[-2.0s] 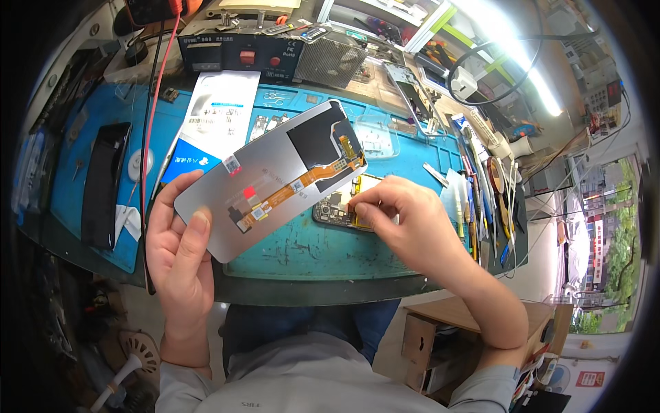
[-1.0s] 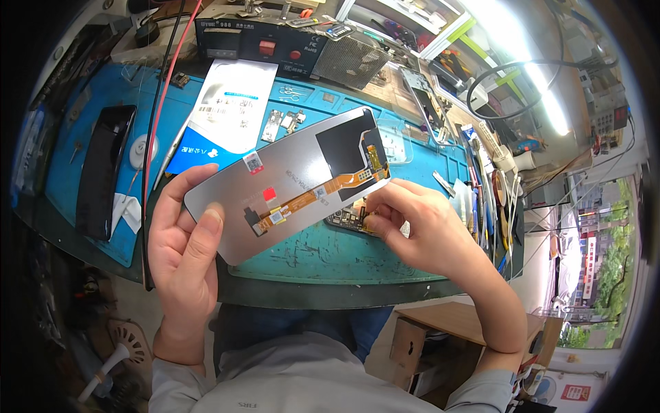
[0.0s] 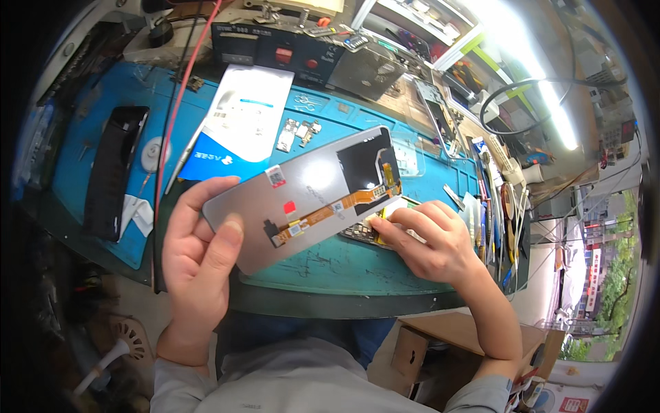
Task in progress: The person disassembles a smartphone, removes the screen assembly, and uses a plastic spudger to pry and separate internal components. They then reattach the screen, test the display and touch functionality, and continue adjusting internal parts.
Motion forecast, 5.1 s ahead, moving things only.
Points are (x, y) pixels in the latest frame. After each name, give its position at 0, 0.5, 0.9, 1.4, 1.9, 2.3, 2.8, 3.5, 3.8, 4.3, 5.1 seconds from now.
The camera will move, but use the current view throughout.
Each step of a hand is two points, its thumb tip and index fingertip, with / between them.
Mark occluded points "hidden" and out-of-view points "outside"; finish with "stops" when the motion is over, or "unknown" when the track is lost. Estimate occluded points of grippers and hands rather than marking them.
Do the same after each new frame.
phone screen assembly with orange flex cable: (304, 199) (308, 202) (372, 196) (473, 148) (440, 191) (434, 209) (419, 185) (445, 211) (452, 214) (487, 205) (467, 257)
opened phone body with battery: (377, 226) (377, 226) (377, 226) (377, 226) (377, 226) (377, 226) (377, 226) (377, 226) (377, 226) (400, 221) (423, 202)
left hand: (231, 221)/(226, 176) (240, 221)/(238, 170) (271, 219)/(296, 189) (397, 192)/(388, 142) (391, 184)/(395, 177) (379, 170)/(374, 186) (370, 217)/(375, 206) (377, 243)/(395, 219) (362, 197)/(373, 142) (344, 238)/(388, 161) (402, 172)/(397, 178)
right hand: (396, 244)/(379, 219) (386, 256)/(384, 222) (408, 268)/(444, 175) (411, 223)/(490, 80) (451, 178)/(413, 138) (455, 163)/(391, 176) (419, 242)/(421, 166) (441, 244)/(445, 173) (482, 190)/(425, 191) (522, 195)/(473, 174) (500, 249)/(467, 236)

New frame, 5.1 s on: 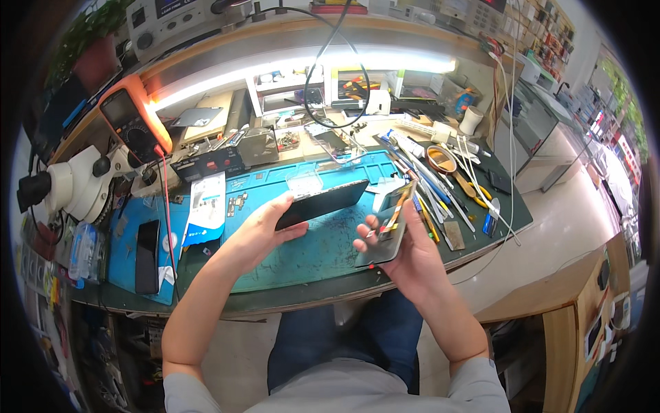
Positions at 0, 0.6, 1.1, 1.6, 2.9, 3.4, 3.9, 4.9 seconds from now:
phone screen assembly with orange flex cable: (390, 224) (376, 223) (353, 227) (372, 240) (338, 215) (395, 219) (323, 188) (333, 231)
opened phone body with battery: (322, 204) (306, 202) (320, 197) (344, 223) (329, 222) (304, 207) (294, 241) (294, 241)
left hand: (286, 194)/(305, 199) (264, 205)/(304, 213) (296, 244)/(278, 197) (340, 285)/(295, 212) (314, 268)/(289, 214) (291, 254)/(263, 185) (318, 231)/(324, 209) (302, 237)/(303, 230)
right hand: (415, 200)/(382, 208) (406, 200)/(363, 205) (369, 219)/(347, 202) (377, 234)/(355, 205) (338, 215)/(345, 192) (398, 217)/(396, 193) (324, 233)/(316, 160) (323, 246)/(316, 239)

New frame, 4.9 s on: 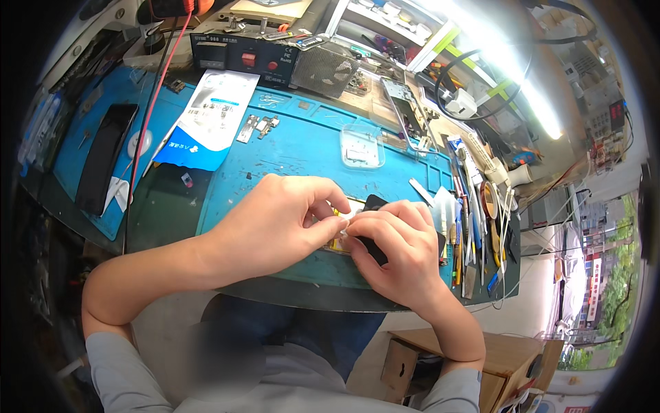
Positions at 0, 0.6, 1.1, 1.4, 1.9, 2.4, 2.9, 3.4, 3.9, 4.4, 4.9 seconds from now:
phone screen assembly with orange flex cable: (379, 232) (420, 250) (373, 208) (373, 209) (396, 226) (398, 234) stops
left hand: (341, 223)/(343, 213) (279, 249)/(312, 198) (294, 290)/(305, 247) (289, 281)/(301, 246) (290, 285)/(300, 250) (290, 283)/(298, 249) (287, 282)/(296, 252) (287, 280)/(297, 253) (288, 283)/(296, 251) (282, 274)/(295, 250) (271, 278)/(296, 249)
right hand: (355, 242)/(357, 234) (337, 244)/(325, 227) (343, 242)/(328, 224) (342, 246)/(324, 225) (340, 254)/(326, 232) stops

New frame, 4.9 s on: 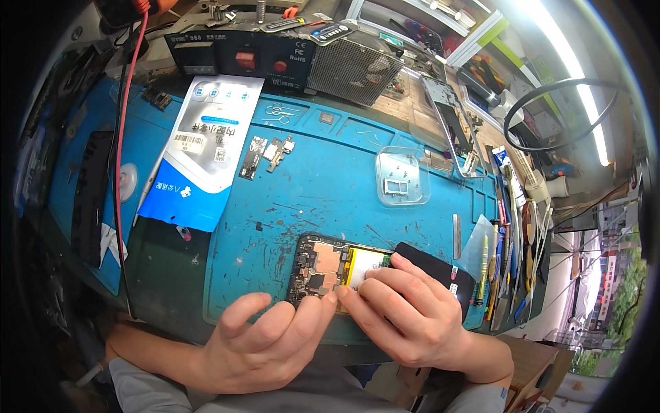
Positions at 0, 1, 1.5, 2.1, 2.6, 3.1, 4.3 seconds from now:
left hand: (293, 331)/(321, 302) (294, 333)/(318, 303) (288, 331)/(319, 298) (298, 303)/(350, 239) (288, 288)/(346, 243) (295, 289)/(358, 261) (296, 286)/(331, 251)
right hand: (366, 308)/(355, 289) (363, 305)/(355, 287) (358, 306)/(354, 289) (488, 283)/(506, 265) (501, 293)/(511, 280) (518, 271)/(522, 261) (525, 273)/(524, 269)

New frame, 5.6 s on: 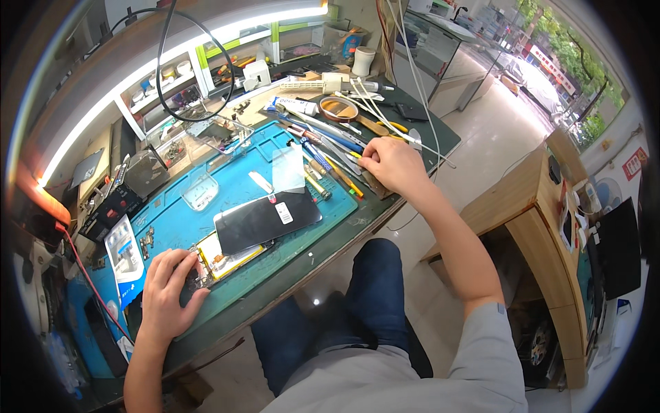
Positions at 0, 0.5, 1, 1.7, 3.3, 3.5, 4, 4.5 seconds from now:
thin pry tool with yellow band: (363, 160) (375, 121) (333, 207) (268, 301) (257, 297) stops
left hand: (201, 292)/(192, 258) (208, 293)/(199, 260) (208, 295)/(208, 271) (207, 302)/(213, 279) unknown
right hand: (366, 161)/(373, 158) (384, 120)/(388, 119) (324, 234)/(322, 213) (262, 304)/(251, 290) stops

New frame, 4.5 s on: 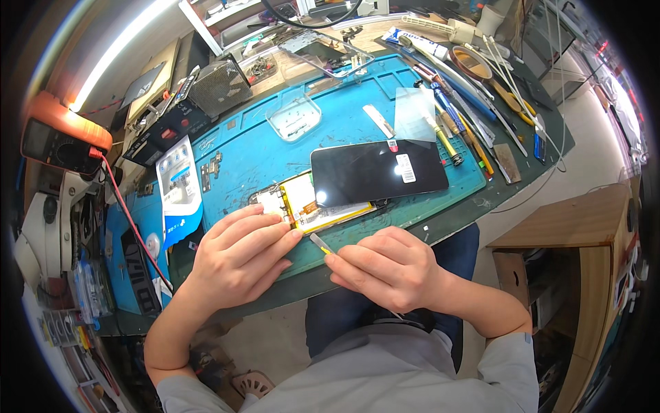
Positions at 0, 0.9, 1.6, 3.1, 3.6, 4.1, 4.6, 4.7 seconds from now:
thin pry tool with yellow band: (342, 264) (341, 265) (342, 266) (457, 142) (459, 125) (535, 175) (522, 409) hidden
translucent plastic sheet: (415, 115) (415, 115) (415, 115) (415, 115) (416, 91) (436, 74) stops
right hand: (342, 273)/(338, 256) (340, 272)/(334, 257) (342, 273)/(338, 256) (443, 151)/(437, 123) (440, 122)/(435, 102) (510, 167)/(506, 123) outside outside

